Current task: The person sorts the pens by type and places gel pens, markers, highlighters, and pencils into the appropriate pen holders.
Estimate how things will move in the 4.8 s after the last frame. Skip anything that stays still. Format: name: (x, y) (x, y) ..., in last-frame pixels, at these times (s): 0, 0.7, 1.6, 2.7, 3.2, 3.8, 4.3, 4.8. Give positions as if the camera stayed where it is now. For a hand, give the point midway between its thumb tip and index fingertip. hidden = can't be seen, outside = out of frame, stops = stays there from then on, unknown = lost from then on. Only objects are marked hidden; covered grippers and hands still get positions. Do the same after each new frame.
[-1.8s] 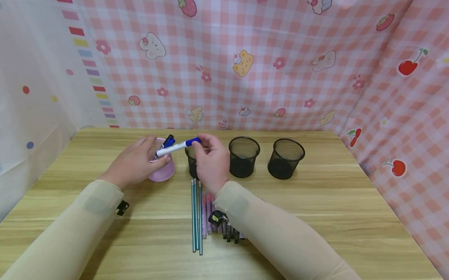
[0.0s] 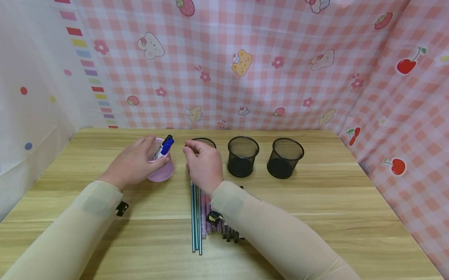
white marker with black cap: (242, 232) (242, 232) (242, 232) (244, 212) (244, 212) (245, 211) (246, 210) (244, 203)
right hand: (184, 144) (200, 153) (232, 183) (236, 194) (236, 194) (237, 194) (237, 191) (236, 180)

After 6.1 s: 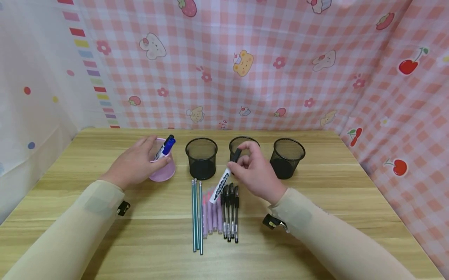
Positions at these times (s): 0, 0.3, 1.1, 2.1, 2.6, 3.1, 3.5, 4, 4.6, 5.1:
white marker with black cap: (225, 177) (221, 169) (211, 152) (190, 145) (186, 145) (181, 146) (175, 148) (171, 149) (160, 155) (160, 155)
right hand: (231, 156) (230, 152) (225, 139) (208, 137) (202, 137) (196, 139) (192, 140) (187, 142) (181, 147) (169, 152)

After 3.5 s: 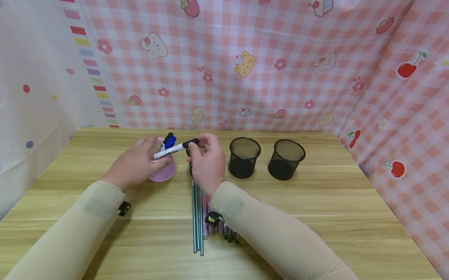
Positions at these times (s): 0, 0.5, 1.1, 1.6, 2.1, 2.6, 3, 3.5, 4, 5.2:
white marker with black cap: (176, 149) (171, 150) (160, 155) (160, 155) (161, 153) (161, 151) (160, 155) stops
left hand: (167, 146) (168, 146) (167, 145) (166, 145) (167, 146) (168, 146) (167, 146) (168, 146) (166, 140) (213, 148)
right hand: (193, 140) (188, 143) (182, 147) (170, 153) (174, 152) (173, 150) (175, 150) (195, 154) (221, 170) (233, 192)

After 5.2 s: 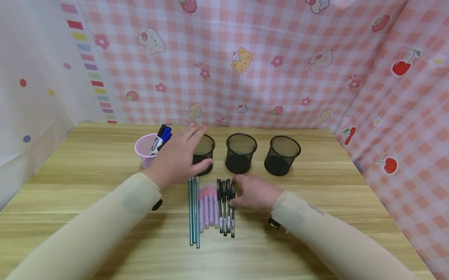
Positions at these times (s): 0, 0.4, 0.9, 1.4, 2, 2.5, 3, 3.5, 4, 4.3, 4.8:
black gel pen: (233, 208) (234, 209) (234, 210) (235, 210) (244, 211) (241, 200) (237, 172) (239, 149) (236, 141) (234, 140) (229, 141)
right hand: (229, 188) (229, 189) (229, 190) (230, 191) (233, 191) (233, 177) (239, 151) (248, 135) (249, 130) (247, 131) (242, 133)

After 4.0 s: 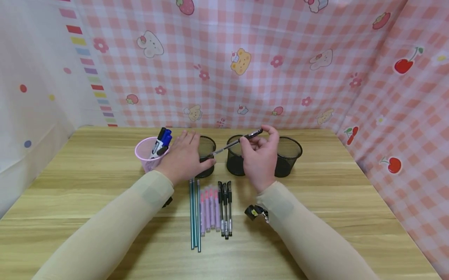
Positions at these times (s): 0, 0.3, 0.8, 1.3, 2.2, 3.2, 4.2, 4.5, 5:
black gel pen: (236, 142) (234, 142) (229, 143) (224, 145) (211, 153) (206, 156) (208, 152) stops
right hand: (249, 132) (247, 132) (242, 134) (237, 136) (226, 141) (213, 144) (217, 159) (222, 180) (226, 189)

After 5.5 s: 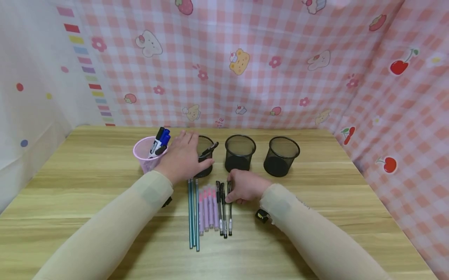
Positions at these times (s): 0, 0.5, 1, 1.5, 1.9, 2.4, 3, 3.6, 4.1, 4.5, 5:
black gel pen: (230, 208) (230, 208) (230, 208) (231, 208) (231, 208) (232, 208) (236, 201) (233, 193) (231, 173) (230, 161) (233, 150)
right hand: (225, 189) (226, 190) (226, 190) (227, 190) (227, 189) (227, 188) (230, 178) (230, 170) (235, 154) (239, 146) (244, 139)

